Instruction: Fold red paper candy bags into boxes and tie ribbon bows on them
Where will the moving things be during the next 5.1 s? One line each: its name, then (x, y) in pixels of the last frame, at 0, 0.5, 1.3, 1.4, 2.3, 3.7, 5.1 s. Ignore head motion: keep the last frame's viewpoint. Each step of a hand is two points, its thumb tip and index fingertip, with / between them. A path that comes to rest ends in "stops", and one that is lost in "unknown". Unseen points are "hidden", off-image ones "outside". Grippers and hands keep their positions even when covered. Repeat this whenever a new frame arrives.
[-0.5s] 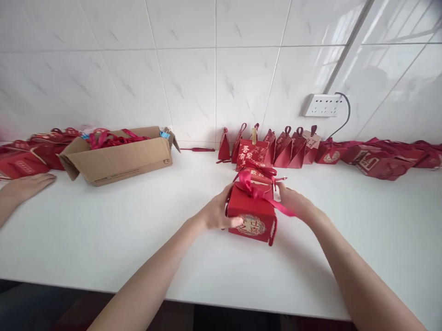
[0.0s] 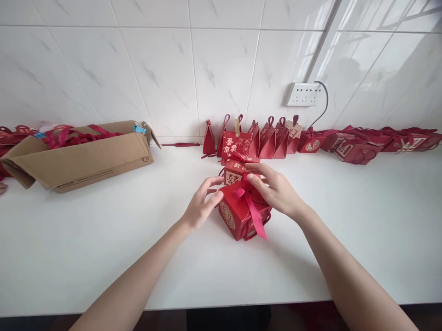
red petal-top box with pink bow: (244, 211) (249, 218) (242, 212) (239, 214) (242, 212) (239, 214) (233, 204)
left hand: (221, 191)/(225, 181) (228, 195)/(227, 187) (226, 190)/(225, 199) (223, 189)/(222, 198) (234, 207)/(244, 203) (223, 194)/(218, 203) (211, 190)/(205, 204)
right hand: (250, 172)/(245, 168) (255, 168)/(259, 183) (257, 189)/(265, 198) (255, 192)/(263, 201) (255, 202)/(260, 214) (246, 184)/(257, 200) (255, 190)/(261, 203)

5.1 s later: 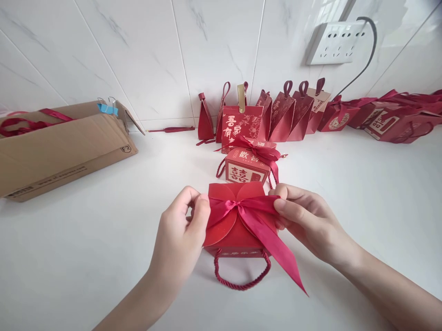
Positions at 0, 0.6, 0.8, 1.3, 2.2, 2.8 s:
red petal-top box with pink bow: (239, 221) (237, 216) (238, 219) (242, 206) (303, 161) (247, 205)
left hand: (204, 197)/(196, 221) (203, 188)/(197, 212) (200, 190)/(200, 218) (214, 200)/(213, 205) (201, 191)/(194, 203) (202, 209)/(202, 215)
right hand: (275, 199)/(286, 219) (271, 192)/(270, 204) (273, 237)/(249, 186) (262, 226)/(255, 164) (288, 191)/outside (257, 215)/(322, 181)

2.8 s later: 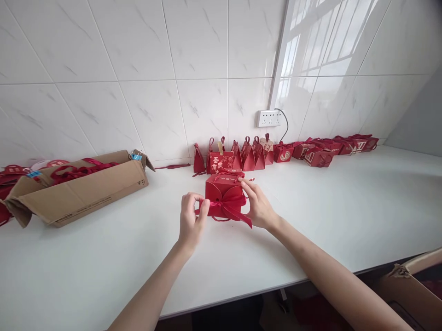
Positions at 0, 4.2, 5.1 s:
red box with cream double-happiness label: (231, 175) (231, 175) (202, 199)
left hand: (205, 200)/(205, 206) (203, 218)/(204, 220) (194, 190)/(189, 187)
right hand: (232, 208)/(242, 182) (313, 190)/(314, 183) (214, 210)/(210, 181)

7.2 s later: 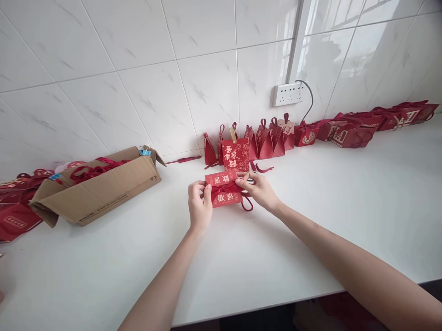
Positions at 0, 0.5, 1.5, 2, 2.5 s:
red box with cream double-happiness label: (224, 188) (224, 188) (232, 177) (243, 171) (234, 198)
left hand: (208, 184)/(206, 190) (208, 182)/(206, 190) (195, 186)/(197, 182) (200, 185)/(204, 185) (209, 190)/(211, 196)
right hand: (235, 179)/(244, 185) (232, 196)/(237, 171) (242, 185)/(239, 163) (252, 166)/(234, 175) (263, 200)/(248, 192)

